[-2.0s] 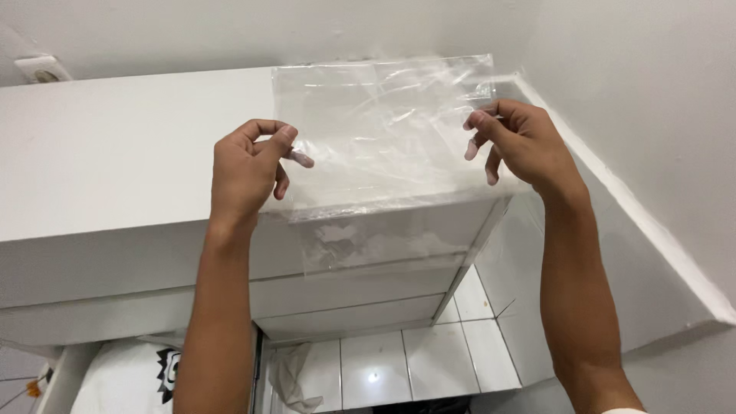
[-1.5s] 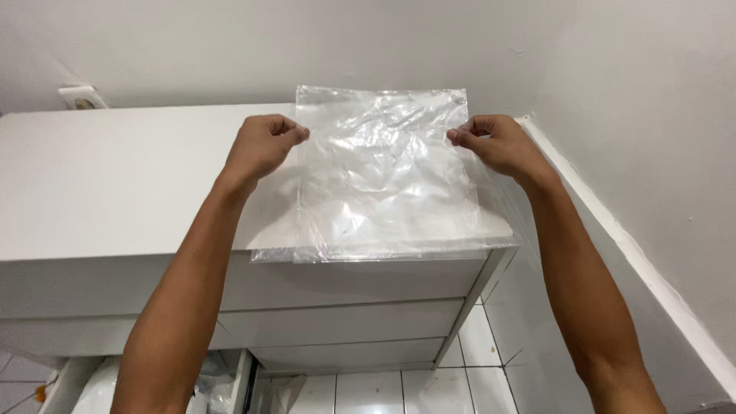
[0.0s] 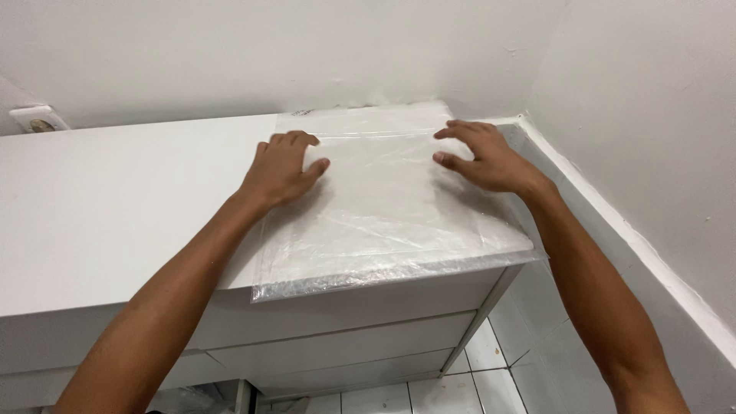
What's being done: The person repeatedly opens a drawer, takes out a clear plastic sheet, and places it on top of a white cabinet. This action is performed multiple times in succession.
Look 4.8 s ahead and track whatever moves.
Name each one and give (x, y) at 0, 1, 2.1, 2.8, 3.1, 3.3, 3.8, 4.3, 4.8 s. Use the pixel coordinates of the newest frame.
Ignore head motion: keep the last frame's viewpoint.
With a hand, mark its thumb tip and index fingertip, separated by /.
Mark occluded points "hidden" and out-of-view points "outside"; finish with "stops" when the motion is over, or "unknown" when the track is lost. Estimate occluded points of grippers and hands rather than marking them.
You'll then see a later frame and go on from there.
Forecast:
clear plastic sheet: (389, 193) (372, 177) stops
clear plastic sheet: hidden hidden hidden (214, 405) (214, 405) (214, 405) (214, 405) (218, 395) (217, 387)
left hand: (327, 164)/(315, 146) (390, 231)/(371, 189) outside outside outside outside outside outside/(145, 406) outside/(151, 400)
right hand: (434, 160)/(437, 139) (443, 269)/(397, 205) outside outside outside outside outside/(210, 391) outside/(216, 401) (208, 397)/(212, 390)

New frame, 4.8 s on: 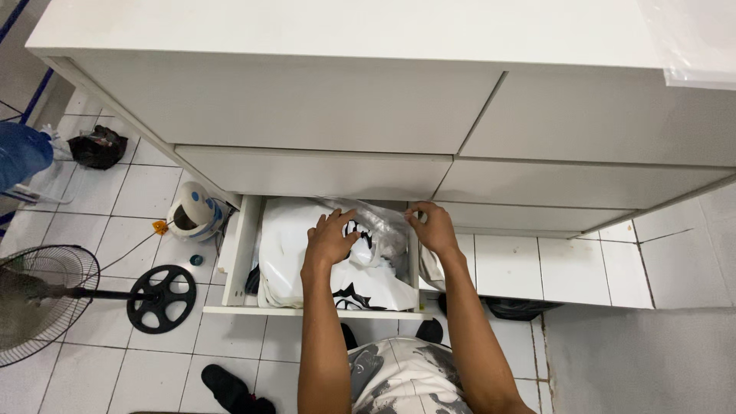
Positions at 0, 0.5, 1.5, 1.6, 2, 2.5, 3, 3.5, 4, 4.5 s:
clear plastic sheet: (377, 221) (377, 226) (407, 202) (408, 203) (396, 203) (399, 223) (452, 240) (538, 278) (547, 237) (601, 229)
left hand: (357, 235)/(354, 211) (368, 216)/(368, 201) (342, 199)/(343, 195) (344, 198)/(342, 191) (336, 196)/(336, 190) (337, 204)/(336, 200) (389, 222)/(387, 217) (495, 236)/(492, 233) (491, 196)/(489, 193) (532, 189)/(529, 188)
right hand: (407, 218)/(408, 214) (404, 211)/(405, 209) (474, 175)/(473, 174) (479, 174)/(478, 173) (460, 194)/(462, 189) (464, 220)/(467, 222) (542, 234)/(539, 234) (639, 253)/(634, 253) (652, 237)/(645, 237) (733, 215)/(718, 217)

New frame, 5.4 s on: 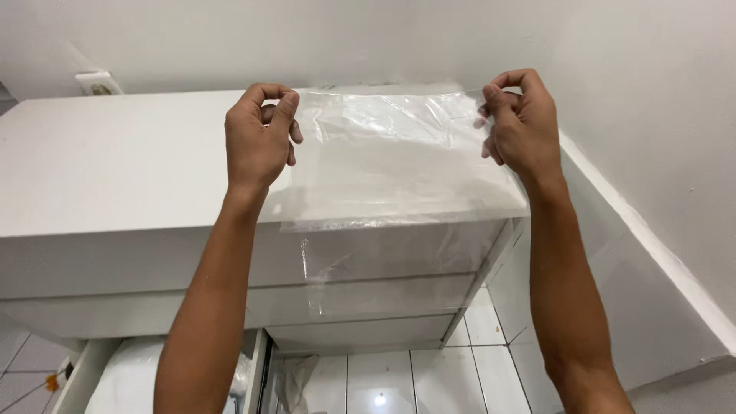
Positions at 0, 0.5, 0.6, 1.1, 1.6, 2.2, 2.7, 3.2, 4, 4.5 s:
clear plastic sheet: (391, 201) (394, 171) (394, 167) (388, 175) (389, 171) (394, 149) stops
left hand: (295, 91)/(298, 99) (325, 92)/(323, 100) (328, 96)/(324, 100) (325, 119)/(320, 119) (366, 144)/(366, 129) (386, 165)/(384, 141) (386, 194)/(379, 163) (309, 248)/(305, 190) outside/(78, 375) (81, 400)/(59, 358)
right hand: (489, 84)/(491, 92) (462, 100)/(464, 102) (456, 106)/(459, 110) (445, 122)/(447, 122) (418, 137)/(414, 122) (428, 168)/(414, 144) (422, 205)/(401, 170) (320, 279)/(314, 201) outside/(135, 406) outside/(126, 362)

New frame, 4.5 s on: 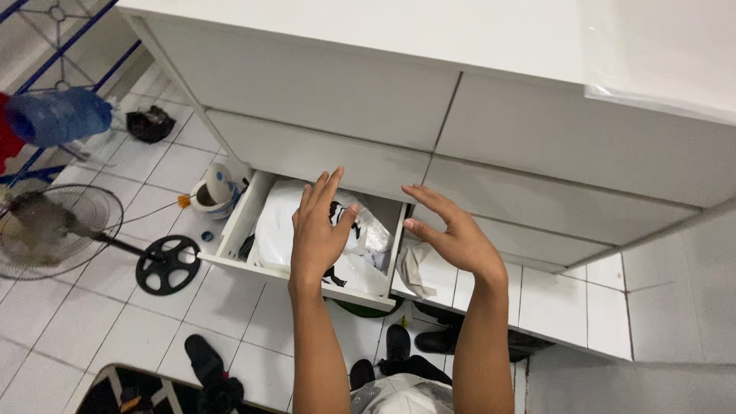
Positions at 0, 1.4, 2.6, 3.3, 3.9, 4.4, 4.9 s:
clear plastic sheet: hidden (355, 225) (358, 226) (363, 213) (341, 213) (400, 235) (476, 287)
left hand: (358, 207)/(340, 170) (334, 242)/(323, 221) (344, 238)/(332, 213) (346, 240)/(315, 234) (303, 240)/(294, 220) (329, 245)/(326, 231) (451, 279)/(437, 229)
right hand: (404, 225)/(404, 187) (370, 227)/(372, 216) (359, 230)/(361, 233) (407, 190)/(406, 193) (392, 230)/(397, 212) (435, 296)/(444, 262) (510, 318)/(489, 304)

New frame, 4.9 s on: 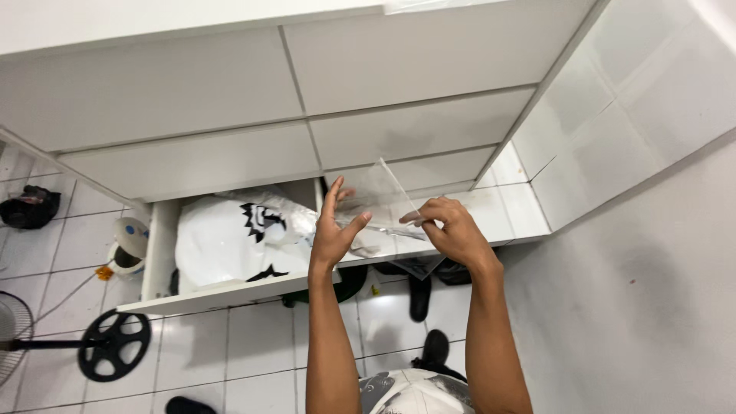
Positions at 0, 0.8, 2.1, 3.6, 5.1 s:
clear plastic sheet: (389, 213) (494, 159) outside (459, 6) outside
left hand: (368, 216)/(341, 179) (438, 162)/(434, 161) outside outside (486, 45)/outside
right hand: (425, 226)/(404, 221) (548, 143)/(550, 140) outside outside (518, 40)/outside

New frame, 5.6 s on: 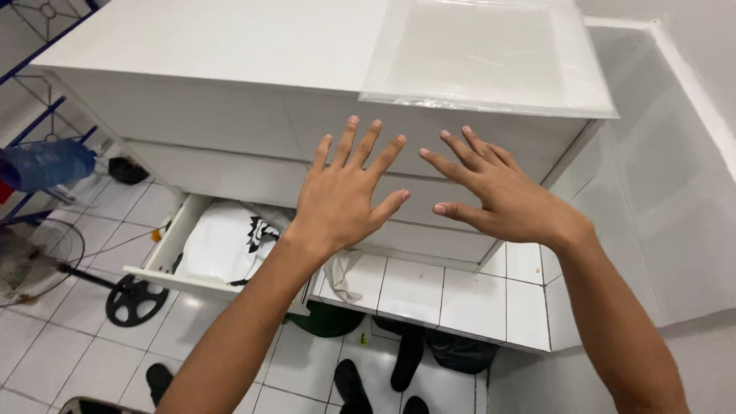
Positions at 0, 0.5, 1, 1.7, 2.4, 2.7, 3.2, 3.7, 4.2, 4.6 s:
clear plastic sheet: hidden hidden (303, 225) (303, 225) (303, 225) (303, 225) (303, 225) (305, 227) (297, 219) (278, 208)
left hand: (404, 196)/(399, 140) (294, 258)/(284, 202) (192, 282)/(185, 243) (220, 253)/(209, 226) (255, 227)/(248, 205) (269, 226)/(270, 203) (270, 229)/(278, 202) (272, 231)/(275, 218) (272, 222)/(269, 220) (261, 217)/(253, 193)
right hand: (437, 215)/(428, 154) (304, 269)/(310, 209) (207, 291)/(227, 251) (262, 241)/(278, 220) (293, 232)/(295, 216) (302, 237)/(304, 221) (303, 238)/(307, 223) (302, 237)/(307, 228) (296, 226)/(299, 225) (274, 215)/(275, 213)

